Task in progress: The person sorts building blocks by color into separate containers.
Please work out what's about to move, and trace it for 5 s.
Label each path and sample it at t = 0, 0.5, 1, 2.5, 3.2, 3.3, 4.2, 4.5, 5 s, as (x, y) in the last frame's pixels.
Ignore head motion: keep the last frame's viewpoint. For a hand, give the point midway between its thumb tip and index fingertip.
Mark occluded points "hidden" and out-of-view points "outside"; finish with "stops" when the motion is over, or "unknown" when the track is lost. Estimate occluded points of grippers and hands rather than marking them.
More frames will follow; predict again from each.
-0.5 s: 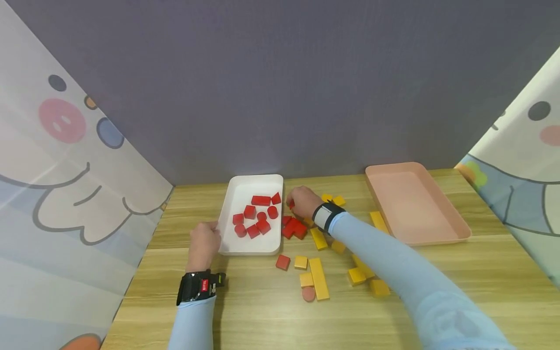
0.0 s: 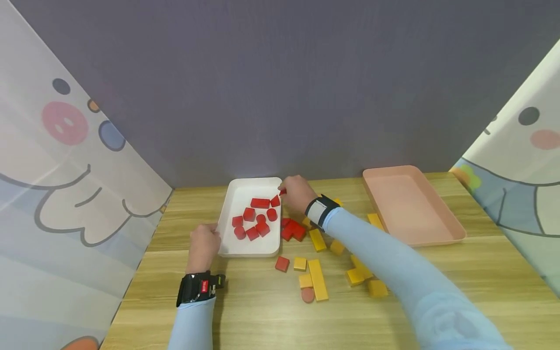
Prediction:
flat red square block: (283, 192) (262, 200) (260, 207) (262, 211) stops
red cube block: (299, 233) (299, 233) (299, 233) (299, 233) (298, 232) (298, 232) (298, 220) (276, 215) (237, 240)
right hand: (278, 195) (256, 203) (253, 211) (293, 218) (292, 239) (293, 240) (294, 226) (274, 220) (233, 247)

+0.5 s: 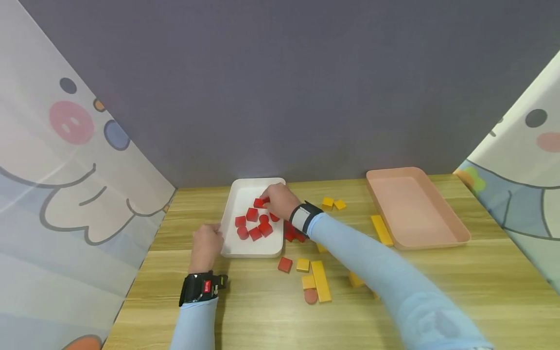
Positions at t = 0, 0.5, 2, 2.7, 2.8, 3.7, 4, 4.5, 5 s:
red cube block: (302, 234) (302, 234) (302, 234) (301, 233) (301, 233) (301, 220) (280, 216) (240, 240) (239, 246)
right hand: (259, 203) (256, 211) (296, 218) (295, 240) (296, 240) (297, 226) (277, 220) (236, 247) (234, 252)

